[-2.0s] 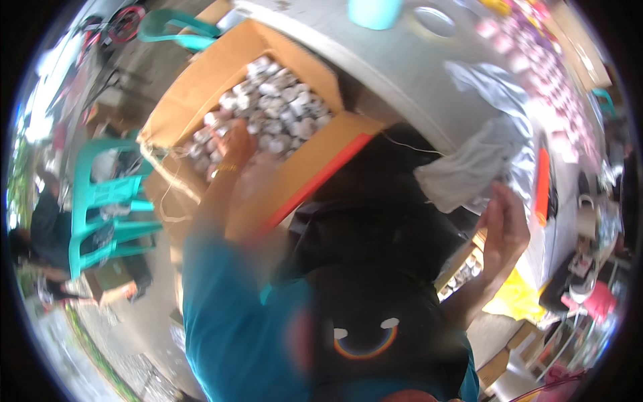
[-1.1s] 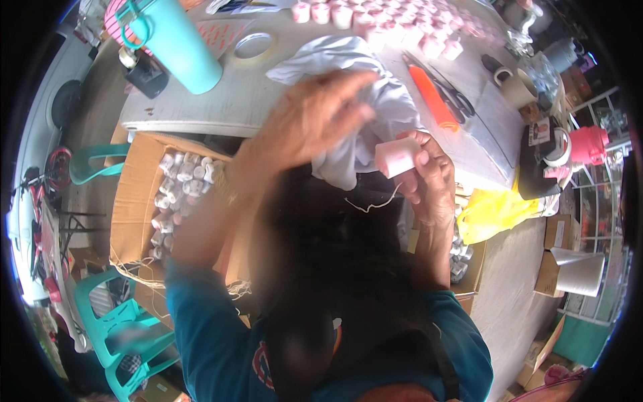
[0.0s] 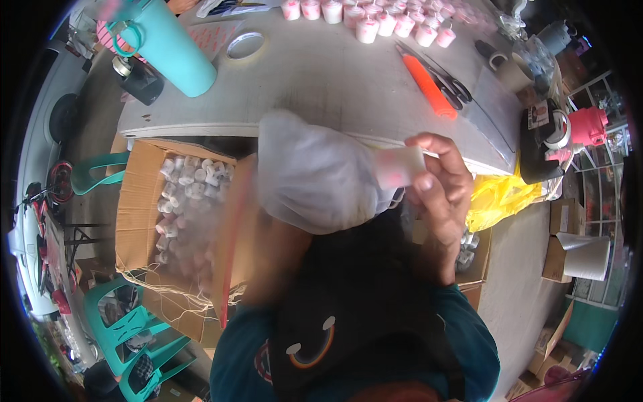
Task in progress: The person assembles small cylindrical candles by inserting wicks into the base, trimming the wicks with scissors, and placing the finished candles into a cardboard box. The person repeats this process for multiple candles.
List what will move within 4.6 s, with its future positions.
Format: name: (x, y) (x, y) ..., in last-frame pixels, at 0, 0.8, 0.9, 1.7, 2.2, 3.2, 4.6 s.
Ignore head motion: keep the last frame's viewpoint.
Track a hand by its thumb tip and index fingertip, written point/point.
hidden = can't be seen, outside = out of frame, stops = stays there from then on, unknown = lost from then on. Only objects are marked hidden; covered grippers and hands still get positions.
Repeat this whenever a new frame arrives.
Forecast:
white cloth: (320, 176) (322, 177) (331, 181) (313, 170) (292, 158) (290, 70) (318, 86)
small pink candle: (399, 167) (338, 167) (349, 171) hidden hidden (383, 131) (345, 181)
white wick string: hidden hidden hidden hidden hidden (371, 204) (368, 154)
left hand: (348, 172)/(344, 145) (340, 171)/(339, 140) (351, 171)/(351, 139) (339, 153)/(334, 117) (332, 147)/(329, 110) (286, 48)/(278, 28) (371, 173)/(365, 161)
right hand: (407, 174)/(413, 137) (411, 194)/(413, 147) (384, 201)/(398, 150) (334, 177)/(349, 141) (335, 174)/(344, 145) (412, 126)/(359, 141) (390, 174)/(380, 123)

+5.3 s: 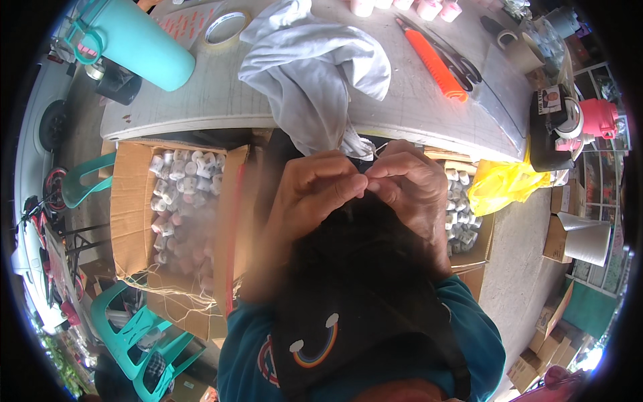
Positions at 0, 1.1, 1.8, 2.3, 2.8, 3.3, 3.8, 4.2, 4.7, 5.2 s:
small pink candle: hidden (350, 170) (357, 178) (344, 177) (344, 176) (347, 173) (360, 179) (340, 176) (337, 183) (333, 190)
white wick string: (370, 167) (382, 153) (374, 158) (377, 172) (376, 172) (385, 173) (327, 180) (325, 210) (367, 164) (351, 159)
left hand: (361, 187)/(357, 186) (344, 176)/(361, 145) (344, 175)/(362, 152) (348, 189)/(351, 155) (350, 191)/(355, 157) (356, 197)/(347, 139) (363, 203)/(345, 118) (340, 170)/(348, 126) (352, 171)/(357, 170) (339, 165)/(353, 159)
right hand: (368, 181)/(369, 170) (374, 186)/(377, 169) (372, 180)/(375, 164) (387, 175)/(391, 167) (381, 177)/(381, 162) (400, 178)/(401, 166) (384, 184)/(383, 162) (374, 185)/(372, 167) (378, 159)/(383, 149) (364, 179)/(362, 173)

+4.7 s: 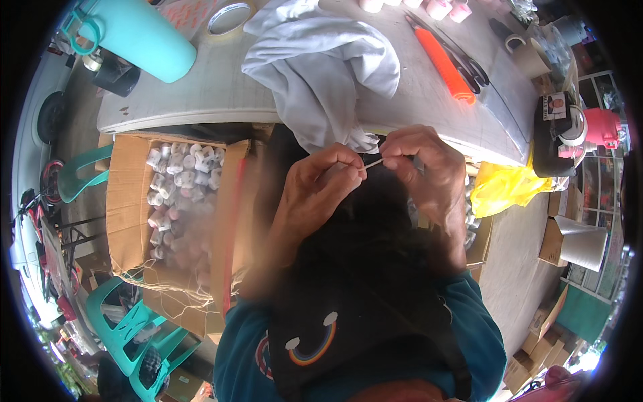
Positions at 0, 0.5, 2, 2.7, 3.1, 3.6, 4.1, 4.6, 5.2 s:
white wick string: (373, 164) (357, 158) (364, 159) (361, 150) (363, 152) (385, 155) (389, 160) (374, 157) (373, 157)
left hand: (358, 170)/(362, 170) (345, 164)/(359, 158) (359, 169)/(357, 162) (353, 157)/(351, 153) (354, 164)/(355, 157) (355, 180)/(379, 157) (349, 176)/(375, 154) (342, 165)/(357, 150) (335, 161)/(353, 152)
right hand: (385, 159)/(390, 149) (369, 179)/(368, 172) (371, 164)/(373, 155) (370, 154)/(375, 146) (368, 157)/(375, 148) (383, 155)/(392, 151) (403, 159)/(409, 150) (392, 163)/(406, 146) (393, 160)/(397, 155)

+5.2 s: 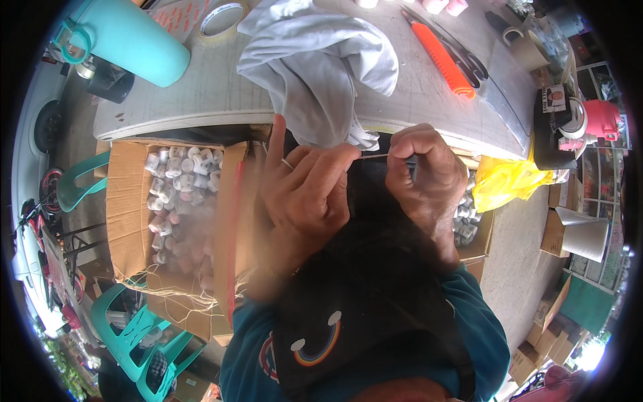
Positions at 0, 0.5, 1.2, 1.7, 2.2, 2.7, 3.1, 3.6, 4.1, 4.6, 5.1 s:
small pink candle: hidden (322, 170) (316, 161) (350, 170) (364, 181) (378, 211) (382, 245) (349, 250) (329, 277) (336, 272) (343, 211)
white wick string: (374, 156) (360, 124) (383, 158) (406, 144) (402, 161) (428, 148) (441, 172) (423, 187) (390, 249) (386, 257) (403, 255)
left hand: (336, 161)/(354, 151) (356, 159)/(332, 111) (345, 168)/(335, 140) (386, 203)/(382, 147) (391, 209)/(389, 187) (366, 235)/(417, 186) (347, 259)/(419, 222) (307, 260)/(385, 235) (289, 295)/(358, 269) (300, 295)/(360, 269) (338, 230)/(378, 197)
right hand: (394, 157)/(399, 152) (345, 189)/(338, 151) (435, 173)/(402, 171) (435, 132)/(428, 138) (438, 141)/(420, 150) (452, 139)/(444, 153) (465, 171)/(455, 185) (454, 186)/(426, 215) (404, 254)/(385, 265) (388, 265)/(381, 263) (441, 219)/(417, 227)

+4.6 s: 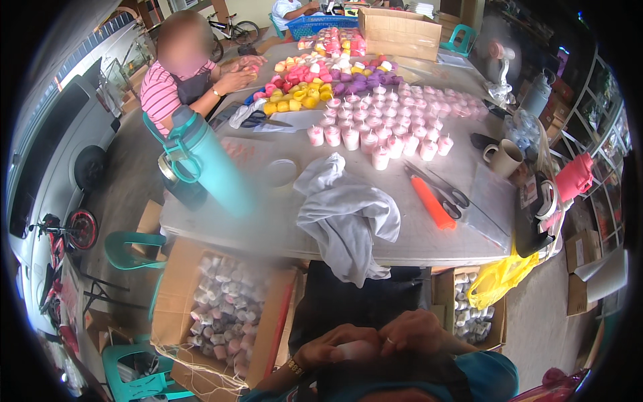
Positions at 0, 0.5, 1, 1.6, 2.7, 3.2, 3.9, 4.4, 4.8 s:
small pink candle: (357, 352) (364, 314) (376, 346) (376, 336) hidden (355, 293) (352, 291) stops
white wick string: (390, 342) (401, 339) (411, 336) (414, 323) (366, 290) (391, 257) (383, 244) (386, 245) (388, 237)
black-handled scissors: (443, 191) (443, 191) (443, 191) (443, 191) (443, 189) (459, 188) (413, 298) (406, 295) (410, 294)
left hand: (335, 359)/(374, 354) (359, 321)/(385, 307) (384, 361)/(390, 345) (386, 348)/(383, 326) (328, 303)/(339, 295) (345, 274)/(378, 259) (347, 280)/(378, 243) (344, 279)/(378, 244) (343, 277)/(372, 239)
right hand: (392, 347)/(386, 345) (420, 314)/(408, 321) (412, 343)/(402, 348) (408, 335)/(396, 334) (449, 204)/(453, 191) (479, 198)/(469, 185) (436, 314)/(419, 290) (421, 307)/(408, 288) (420, 306)/(414, 285)

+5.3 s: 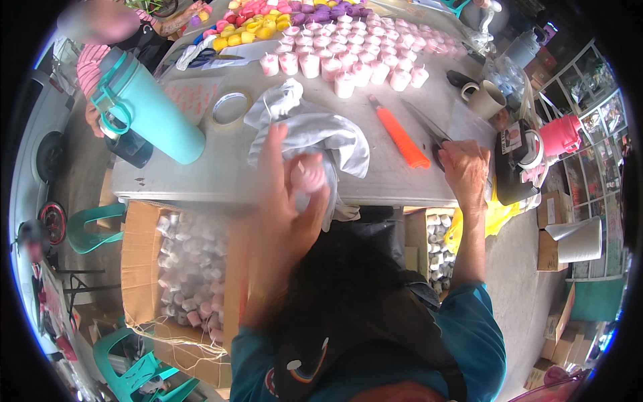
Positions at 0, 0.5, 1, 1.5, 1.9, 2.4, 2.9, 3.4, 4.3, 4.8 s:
white cloth: (316, 139) (316, 139) (316, 139) (316, 139) (316, 139) (316, 139) (316, 139) (257, 150) (275, 230) (315, 223)
small pink candle: (307, 176) (304, 134) (301, 101) (299, 76) stops
white wick string: (336, 184) (316, 195) (296, 207) (360, 197) (379, 182) (400, 206) (386, 213) (369, 221) hidden hidden
small pink candle: hidden hidden hidden hidden hidden (158, 267) (356, 197) (390, 191) (285, 228) hidden
left hand: (322, 185)/(278, 129) (336, 73)/(326, 44) (266, 217)/(265, 203) (189, 259)/(185, 246) (177, 279)/(163, 281) (161, 260)/(148, 264) (330, 182)/(325, 153) (222, 145)/(238, 120) (294, 201)/(288, 190) (329, 204)/(320, 193)
right hand: (444, 154)/(446, 145) (431, 165)/(430, 152) (307, 217)/(292, 199) (360, 201)/(352, 194) (377, 186)/(370, 183) (386, 201)/(378, 191) (353, 218)/(347, 177) (402, 207)/(379, 169) (339, 274)/(331, 255) (338, 232)/(347, 215)

